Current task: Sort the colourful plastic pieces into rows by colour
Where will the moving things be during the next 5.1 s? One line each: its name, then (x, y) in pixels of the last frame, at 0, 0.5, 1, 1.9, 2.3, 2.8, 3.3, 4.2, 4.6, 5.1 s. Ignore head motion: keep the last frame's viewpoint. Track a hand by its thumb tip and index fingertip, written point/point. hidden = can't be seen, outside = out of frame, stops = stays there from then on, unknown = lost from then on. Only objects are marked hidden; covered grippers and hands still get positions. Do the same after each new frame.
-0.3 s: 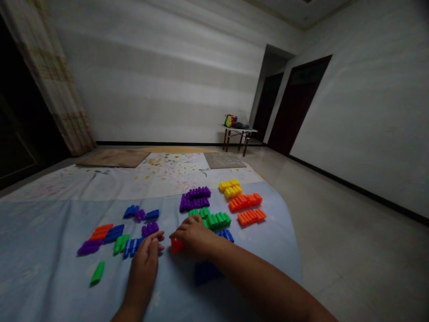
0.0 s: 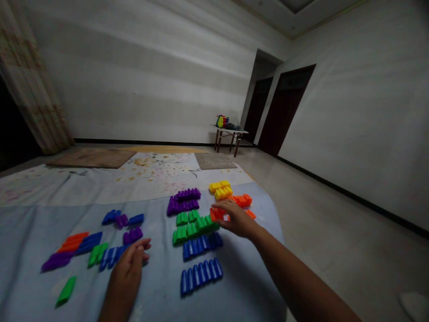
orange ridged plastic piece: (219, 215) (247, 203) (250, 207) (250, 213) hidden hidden hidden hidden hidden hidden
orange ridged plastic piece: (72, 242) (72, 242) (72, 242) (72, 242) (72, 242) (72, 242) (71, 245) (102, 234) (184, 244) (216, 228)
left hand: (143, 248)/(148, 242) (144, 247)/(149, 242) (144, 247)/(149, 243) (144, 246)/(148, 242) (144, 247)/(148, 242) (141, 252)/(149, 245) (76, 243)/(68, 242) (105, 237)/(101, 227) (178, 249)/(176, 235) (179, 248)/(175, 236)
right hand: (218, 222)/(211, 209) (249, 209)/(243, 199) (251, 210)/(244, 202) (251, 219)/(243, 212) (242, 209)/(234, 203) (224, 234)/(221, 228) (222, 236)/(219, 231) (221, 235)/(216, 231) (202, 243)/(199, 233) (225, 228)/(222, 227)

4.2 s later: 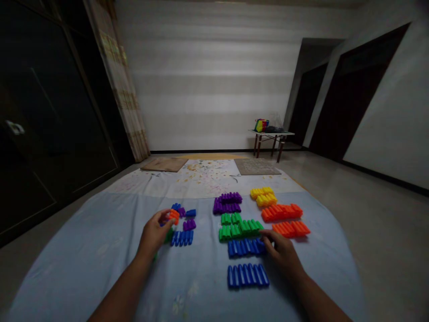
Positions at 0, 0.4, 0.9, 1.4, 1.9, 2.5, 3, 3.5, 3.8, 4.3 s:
orange ridged plastic piece: (173, 216) (229, 238) (258, 230) (284, 222) (288, 222) (283, 224) hidden hidden hidden hidden
purple ridged plastic piece: (150, 230) (150, 230) (150, 230) (150, 230) (150, 230) (150, 230) (150, 230) (151, 231) (149, 231) (204, 223)
left hand: (175, 218)/(172, 211) (225, 239)/(222, 228) (226, 239)/(221, 229) (198, 229)/(196, 224) (197, 229)/(195, 224) (198, 230)/(196, 226) (198, 235)/(198, 230) (155, 229)/(157, 221) (148, 236)/(152, 226) (207, 227)/(206, 217)
right hand: (265, 239)/(259, 234) (246, 241)/(242, 231) (269, 233)/(266, 230) (292, 222)/(292, 224) (289, 222)/(282, 217) (289, 227)/(276, 218) (261, 234)/(255, 230) (266, 235)/(260, 230) (268, 232)/(261, 228) (267, 231)/(260, 227)

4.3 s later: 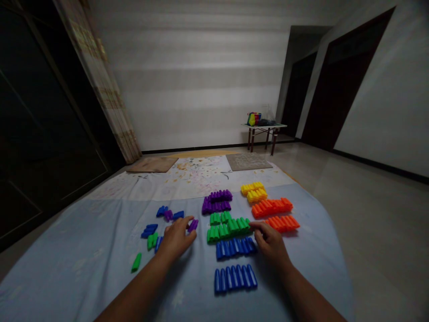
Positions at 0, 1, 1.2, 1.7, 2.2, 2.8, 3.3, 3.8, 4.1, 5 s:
purple ridged plastic piece: (192, 225) (207, 206) (215, 203) hidden hidden hidden hidden hidden hidden hidden
purple ridged plastic piece: (168, 216) (168, 216) (168, 216) (168, 216) (168, 216) (167, 221) (165, 226) (164, 226) (165, 224) (212, 201)
left hand: (193, 231)/(193, 219) (209, 212)/(207, 204) (220, 208)/(216, 200) (222, 208)/(220, 201) (219, 202)/(218, 198) (167, 218)/(175, 215) (168, 224)/(164, 223) (161, 232)/(168, 221) (165, 232)/(169, 221) (218, 207)/(216, 199)

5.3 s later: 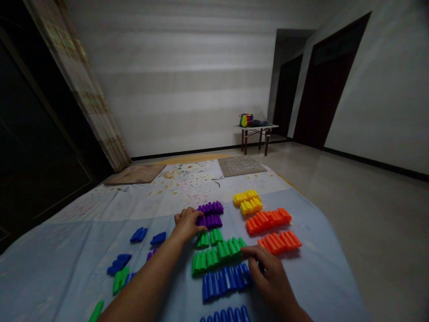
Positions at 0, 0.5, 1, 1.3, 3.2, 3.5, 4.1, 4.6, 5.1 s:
purple ridged plastic piece: (151, 255) (151, 255) (151, 255) (151, 255) (166, 247) hidden hidden hidden (167, 254)

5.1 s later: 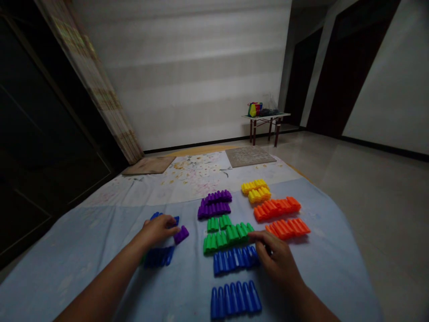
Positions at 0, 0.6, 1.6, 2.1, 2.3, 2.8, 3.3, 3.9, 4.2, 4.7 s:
purple ridged plastic piece: (181, 234) (193, 211) (204, 207) hidden hidden hidden hidden hidden hidden hidden
short blue ridged plastic piece: (138, 241) (138, 241) (138, 241) (140, 242) (140, 242) (137, 241) (138, 241) (182, 232) (189, 237) (199, 257)
left hand: (179, 228)/(177, 225) (192, 218)/(191, 207) (207, 211)/(207, 201) (152, 226)/(152, 222) (143, 239)/(144, 234) (142, 241)/(144, 234) (143, 243)/(142, 236) (182, 240)/(186, 224) (190, 245)/(192, 228) (199, 269)/(201, 249)

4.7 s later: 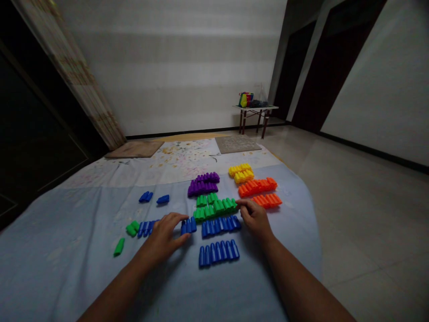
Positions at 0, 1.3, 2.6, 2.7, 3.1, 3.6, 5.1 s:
short blue ridged plastic piece: (188, 225) (209, 254) (209, 254) (209, 254) (209, 254) (209, 254) hidden
long blue ridged plastic piece: (147, 229) (157, 229) (170, 230) (170, 230) (172, 231) (172, 230) (220, 249)
left hand: (188, 234)/(190, 220) (161, 230)/(159, 222) (170, 234)/(173, 225) (171, 234)/(173, 225) (171, 238)/(174, 227) (171, 237)/(174, 223) (223, 259)/(226, 239)
right hand: (242, 208)/(236, 204) (243, 211)/(238, 206) (249, 224)/(246, 221) (249, 224)/(246, 222) (247, 225)/(245, 222) (249, 222)/(243, 220) (253, 220)/(245, 217)

